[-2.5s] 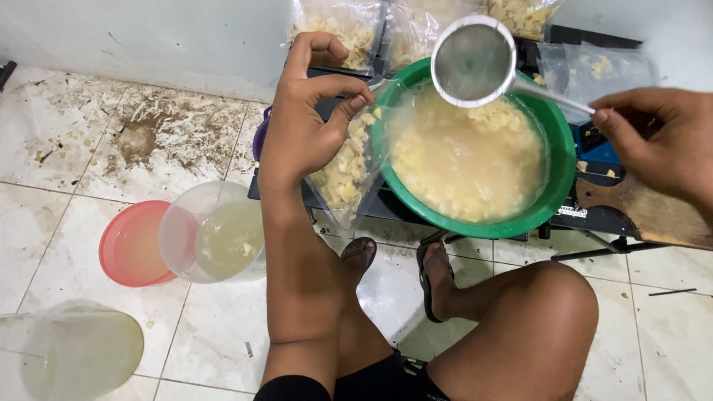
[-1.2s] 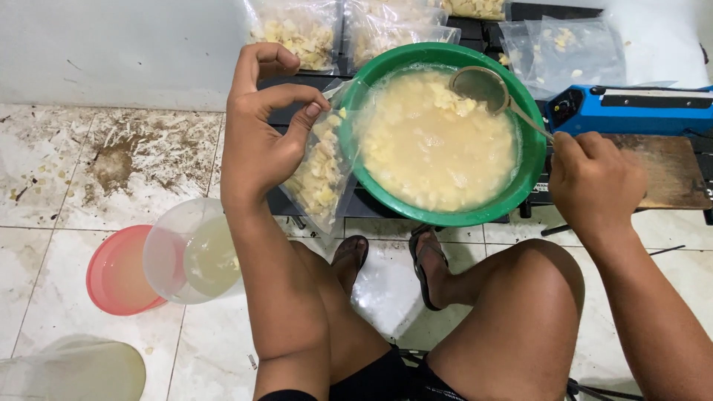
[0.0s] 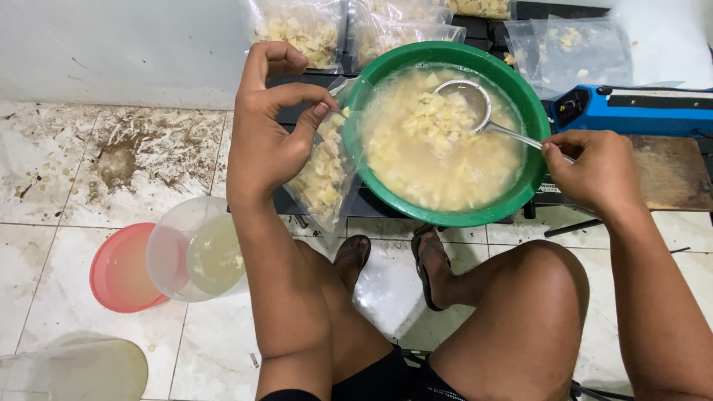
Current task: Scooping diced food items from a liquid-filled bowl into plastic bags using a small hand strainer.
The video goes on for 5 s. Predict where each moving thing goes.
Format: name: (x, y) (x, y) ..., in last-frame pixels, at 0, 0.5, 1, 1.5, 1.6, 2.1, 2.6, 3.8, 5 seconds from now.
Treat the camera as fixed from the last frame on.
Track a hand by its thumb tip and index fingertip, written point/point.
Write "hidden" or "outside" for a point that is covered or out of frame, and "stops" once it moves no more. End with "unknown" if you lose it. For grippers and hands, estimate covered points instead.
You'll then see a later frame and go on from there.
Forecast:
small metal hand strainer: (462, 107) (442, 115) (443, 117) (438, 119) (442, 117) (439, 116) (450, 107) (475, 71) (462, 98)
right hand: (555, 154)/(555, 147) (534, 156)/(534, 153) (535, 159)/(533, 153) (534, 158)/(533, 156) (539, 157)/(537, 151) (534, 154)/(533, 151) (551, 149)/(547, 151) (552, 166)/(548, 156) (540, 179)/(535, 169)

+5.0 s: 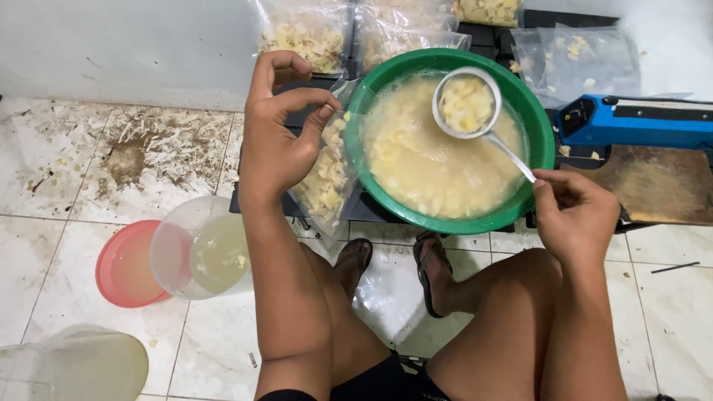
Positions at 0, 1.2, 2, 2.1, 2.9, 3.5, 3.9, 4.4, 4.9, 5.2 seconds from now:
small metal hand strainer: (467, 104) (510, 69) (513, 71) (477, 105) (475, 109) (536, 68) (549, 61) (510, 80) (473, 113) (514, 79)
right hand: (544, 186)/(539, 176) (564, 188)/(563, 180) (559, 185)/(559, 176) (543, 194)/(540, 183) (545, 195)/(545, 185) (574, 190)/(577, 182) (576, 188)/(577, 181) (554, 192)/(555, 183) (544, 200)/(540, 190) (555, 194)/(556, 184)

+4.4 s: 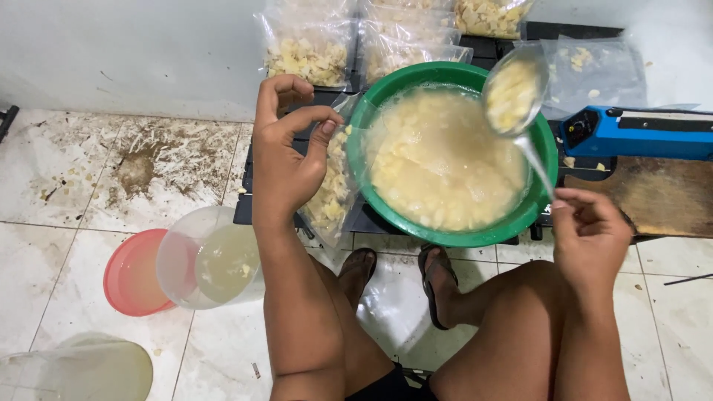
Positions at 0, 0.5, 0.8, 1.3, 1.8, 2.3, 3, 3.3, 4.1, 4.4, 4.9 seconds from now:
small metal hand strainer: (515, 92) (478, 125) (519, 91) (481, 118) (477, 121) (522, 86) (469, 124) (479, 112) (474, 114) (525, 85) (474, 117)
right hand: (560, 205)/(561, 195) (550, 212)/(546, 202) (561, 206)/(562, 196) (549, 210)/(549, 202) (550, 212)/(548, 203) (565, 204)/(568, 194) (545, 210)/(544, 200) (543, 209)/(542, 202) (541, 209)/(540, 201) (564, 206)/(569, 196) (546, 210)/(544, 202)

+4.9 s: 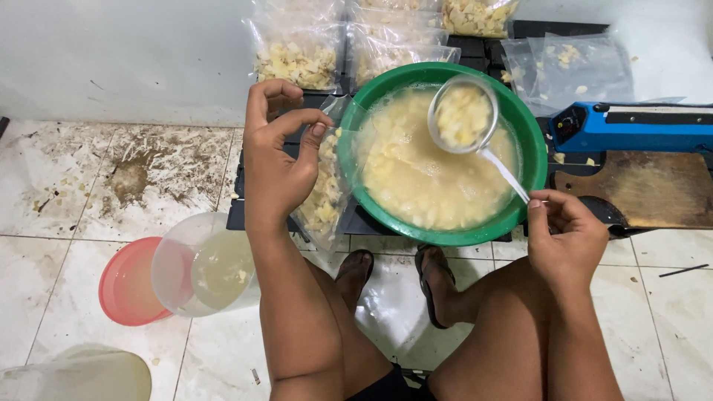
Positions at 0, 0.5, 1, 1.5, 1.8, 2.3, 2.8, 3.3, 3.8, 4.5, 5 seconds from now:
small metal hand strainer: (463, 115) (464, 117) (494, 89) (530, 75) (508, 87) (510, 84) (476, 105) (458, 127) (481, 106) (371, 96) (344, 147)
clear plastic bag of diced food: (324, 183) (324, 183) (325, 182) (324, 183) (324, 183) (324, 183) (325, 183) (325, 183) (324, 183) (316, 195) (310, 199)
right hand: (538, 204)/(535, 196) (542, 206)/(539, 198) (551, 201)/(553, 191) (557, 196)/(558, 189) (559, 200)/(560, 192) (556, 200)/(557, 190) (540, 201)/(536, 193) (538, 206)/(542, 192) (539, 205)/(544, 193) (520, 130)/(513, 113) (480, 124)/(461, 115)

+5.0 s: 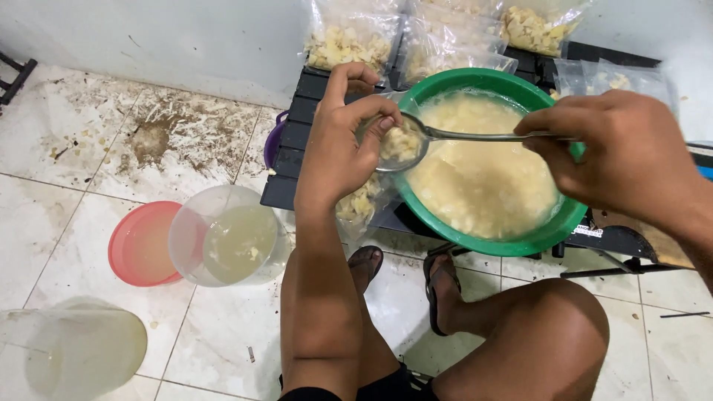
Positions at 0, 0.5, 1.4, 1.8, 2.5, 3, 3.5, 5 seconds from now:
small metal hand strainer: (399, 141) (385, 155) (385, 145) (388, 145) (408, 139) (404, 142) (472, 67) (352, 13)
clear plastic bag of diced food: (364, 187) (363, 194) (366, 191) (366, 191) (368, 189) (365, 191) (367, 189) (349, 136)
left hand: (388, 127)/(394, 129) (402, 130)/(402, 139) (395, 135)/(398, 140) (394, 133)/(398, 139) (394, 130)/(396, 134) (396, 132)/(397, 136) (397, 130)/(403, 134) (304, 112)/(282, 65)
right hand: (545, 140)/(529, 129) (517, 140)/(501, 143) (518, 153)/(503, 147) (520, 143)/(507, 143) (546, 131)/(526, 128) (545, 133)/(523, 129) (556, 170)/(553, 145) (427, 123)/(428, 120)

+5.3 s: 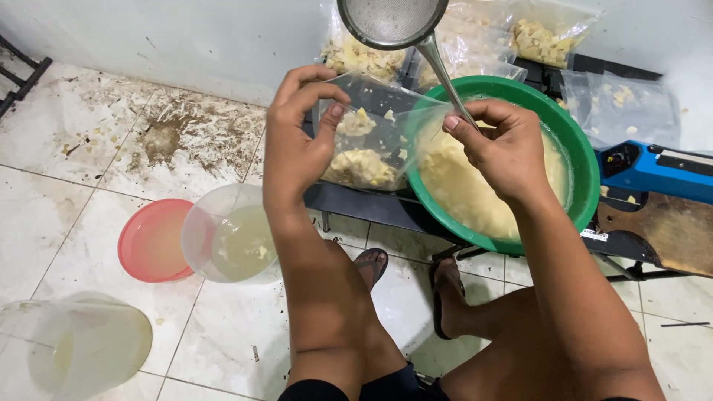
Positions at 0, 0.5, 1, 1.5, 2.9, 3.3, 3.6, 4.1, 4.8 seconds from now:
small metal hand strainer: (392, 13) (524, 54) (492, 35) (390, 72) (384, 80) (374, 95) (362, 119) (392, 102) (350, 143)
clear plastic bag of diced food: (370, 136) (368, 136) (367, 133) (364, 139) (363, 140) (362, 141) (362, 138) (357, 145) (356, 142)
left hand: (342, 109)/(348, 106) (349, 112)/(350, 105) (347, 111)/(351, 106) (350, 110)/(351, 106) (351, 110)/(351, 103) (349, 112)/(352, 107) (348, 119)/(353, 110) (336, 101)/(336, 93) (331, 94)/(331, 92)
right hand: (449, 124)/(451, 122) (553, 135)/(571, 56) (691, 99)/(667, 102) (589, 121)/(554, 84) (495, 159)/(469, 152) (466, 159)/(439, 144) (441, 156)/(418, 149) (560, 44)/(530, 44) (432, 80)/(421, 89)

